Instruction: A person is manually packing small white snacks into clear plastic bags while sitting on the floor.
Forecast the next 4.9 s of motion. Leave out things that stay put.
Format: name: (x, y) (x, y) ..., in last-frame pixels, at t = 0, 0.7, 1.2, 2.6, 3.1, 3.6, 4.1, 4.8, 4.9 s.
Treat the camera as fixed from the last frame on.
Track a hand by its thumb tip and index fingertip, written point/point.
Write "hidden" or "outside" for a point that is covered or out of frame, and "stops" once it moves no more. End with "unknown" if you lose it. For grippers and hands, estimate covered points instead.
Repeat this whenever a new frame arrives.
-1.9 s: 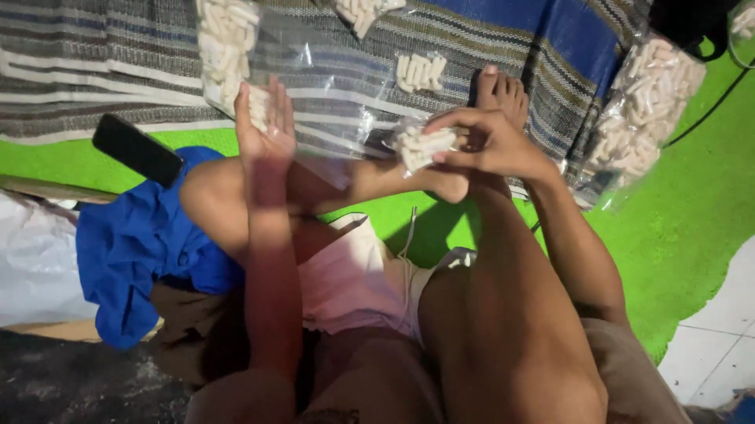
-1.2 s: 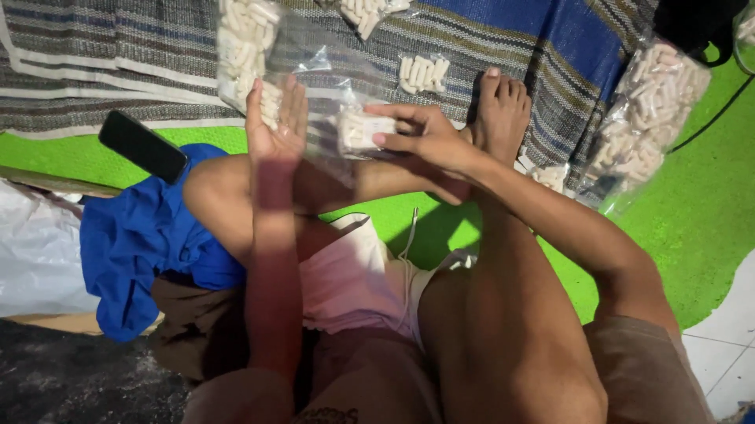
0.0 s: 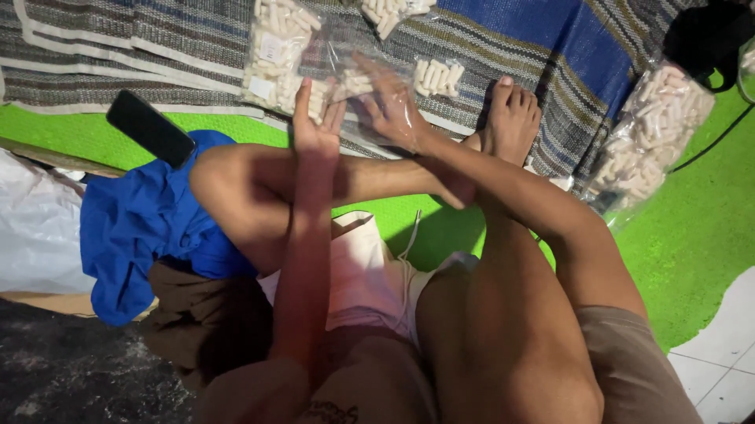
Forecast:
large clear plastic bag of snack packets: (304, 71) (309, 76) (314, 79) (341, 84) (345, 85) (336, 79) (264, 75) (283, 62) (281, 67)
small packet of white snack sticks: (438, 78) (438, 78) (438, 78) (438, 78) (438, 78) (438, 78) (440, 85) (421, 15) (426, 36)
left hand: (305, 90)/(308, 79) (311, 99)/(316, 86) (319, 111)/(325, 95) (354, 123)/(350, 93) (356, 111)/(356, 89) (341, 100)/(341, 87) (257, 95)/(265, 81) (277, 89)/(283, 72) (278, 90)/(284, 72)
right hand: (361, 92)/(355, 54) (355, 102)/(360, 62) (348, 99)/(344, 56) (367, 108)/(363, 80) (359, 103)/(359, 77) (366, 110)/(363, 67) (439, 90)/(462, 64) (432, 26)/outside (438, 47)/(423, 4)

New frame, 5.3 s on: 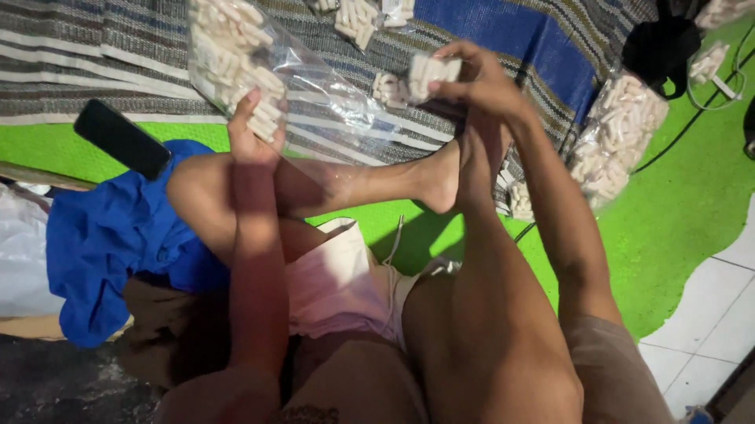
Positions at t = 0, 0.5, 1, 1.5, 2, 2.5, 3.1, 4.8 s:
large clear plastic bag of snack packets: (257, 73) (245, 73) (242, 73) (234, 67) (245, 67) (249, 67) (262, 70) (314, 108)
small packet of white snack sticks: (392, 90) (377, 109) (381, 145) (397, 118) (386, 103) (374, 79) (352, 103) (350, 89)
small packet of white snack sticks: (433, 75) (404, 108) (397, 142) (412, 118) (400, 100) (381, 75) (358, 97) (360, 86)
left hand: (253, 96)/(258, 77) (240, 90)/(248, 78) (233, 90)/(240, 70) (225, 90)/(234, 67) (230, 85)/(239, 62) (244, 88)/(251, 72) (257, 90)/(261, 75) (351, 168)/(350, 147)
right hand: (437, 93)/(434, 58) (397, 128)/(396, 83) (400, 162)/(378, 127) (423, 126)/(401, 94) (403, 111)/(396, 78) (395, 82)/(378, 49) (363, 114)/(343, 90) (360, 102)/(355, 75)

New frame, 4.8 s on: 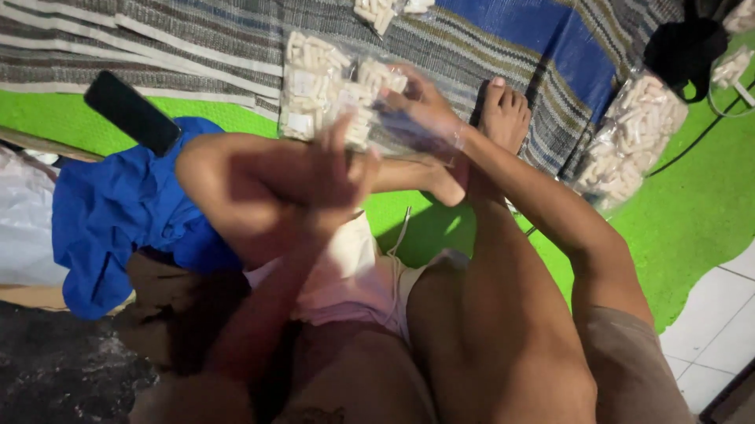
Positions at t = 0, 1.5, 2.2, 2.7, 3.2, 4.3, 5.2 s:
large clear plastic bag of snack packets: (336, 97) (353, 99) (356, 97) (385, 78) (358, 77) (385, 85) (395, 95)
left hand: (369, 161)/(371, 139) (336, 62)/(327, 28) (351, 77)/(339, 39) (374, 78)/(367, 29) (327, 110)/(306, 102) (396, 122)/(375, 49) (390, 106)/(389, 76)
right hand: (383, 95)/(381, 67) (366, 88)/(363, 55) (377, 85)/(372, 64) (378, 62)/(370, 53) unknown

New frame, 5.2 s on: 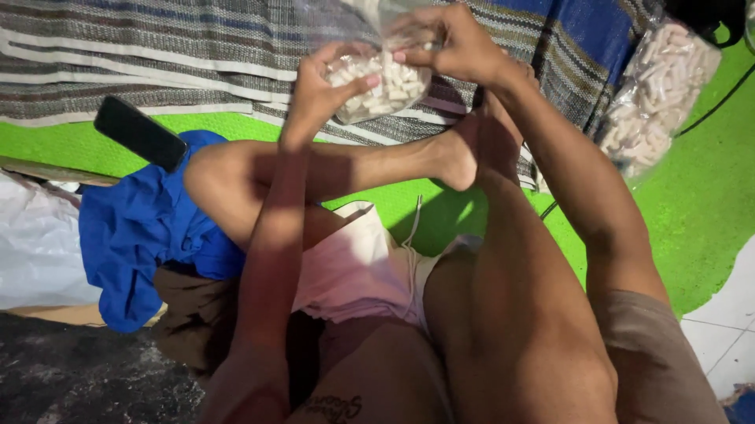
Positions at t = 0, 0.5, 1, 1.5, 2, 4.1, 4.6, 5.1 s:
large clear plastic bag of snack packets: (375, 71) (377, 69) (378, 60) (384, 62) (385, 68) (357, 34) (381, 12) (382, 36)
left hand: (372, 83)/(366, 52) (369, 79)/(361, 49) (386, 83)/(344, 10) (381, 73)/(347, 23) (387, 98)/(382, 47) unknown
right hand: (404, 61)/(395, 34) (415, 74)/(403, 49) (409, 96)/(409, 23) (400, 76)/(409, 35) (412, 93)/(407, 48) (470, 61)/(473, 54) (469, 104)/(469, 78) (451, 98)/(441, 108)

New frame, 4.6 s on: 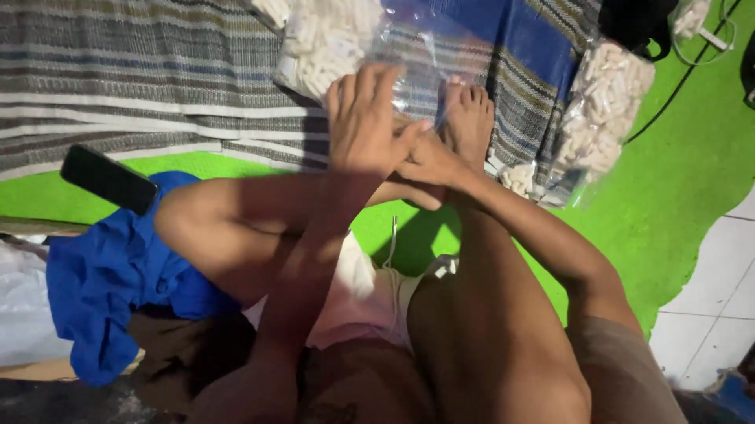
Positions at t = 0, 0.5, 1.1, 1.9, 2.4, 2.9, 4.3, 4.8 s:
large clear plastic bag of snack packets: (342, 49) (341, 74) (332, 76) (330, 93) (334, 95) (325, 114) (322, 102) (325, 102)
left hand: (419, 125)/(400, 74) (347, 144)/(349, 131) (307, 113)/(305, 100) (305, 107)/(327, 87) (319, 102)/(313, 86) (334, 94)/(338, 81) (291, 93)/(275, 68) (299, 96)/(276, 68)
right hand: (433, 128)/(430, 104) (411, 126)/(403, 135) (383, 139)/(383, 129) (370, 99)/(372, 31) (364, 82)/(361, 39) (402, 68)/(394, 61) (370, 138)/(352, 118) (372, 135)/(348, 118)

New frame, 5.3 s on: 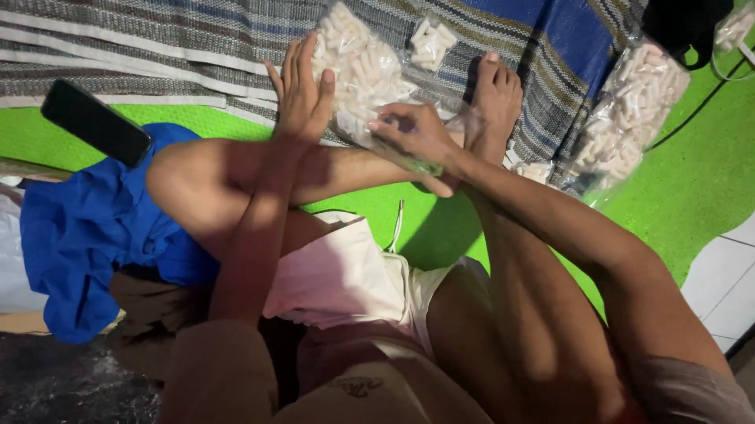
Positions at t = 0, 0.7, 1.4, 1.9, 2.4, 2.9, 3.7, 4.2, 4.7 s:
left hand: (330, 75)/(311, 39) (369, 116)/(324, 47) (377, 118)/(323, 47) (370, 111)/(321, 44) (371, 111)/(319, 45) (390, 100)/(316, 46) (383, 94)/(312, 43) (367, 85)/(314, 45) (359, 81)/(311, 43)
right hand: (375, 130)/(376, 123) (393, 124)/(395, 133) (385, 138)/(378, 122) (408, 135)/(397, 98) (409, 118)/(404, 87) (400, 112)/(394, 81) (403, 103)/(397, 86) (396, 130)/(397, 88) (401, 104)/(390, 80)

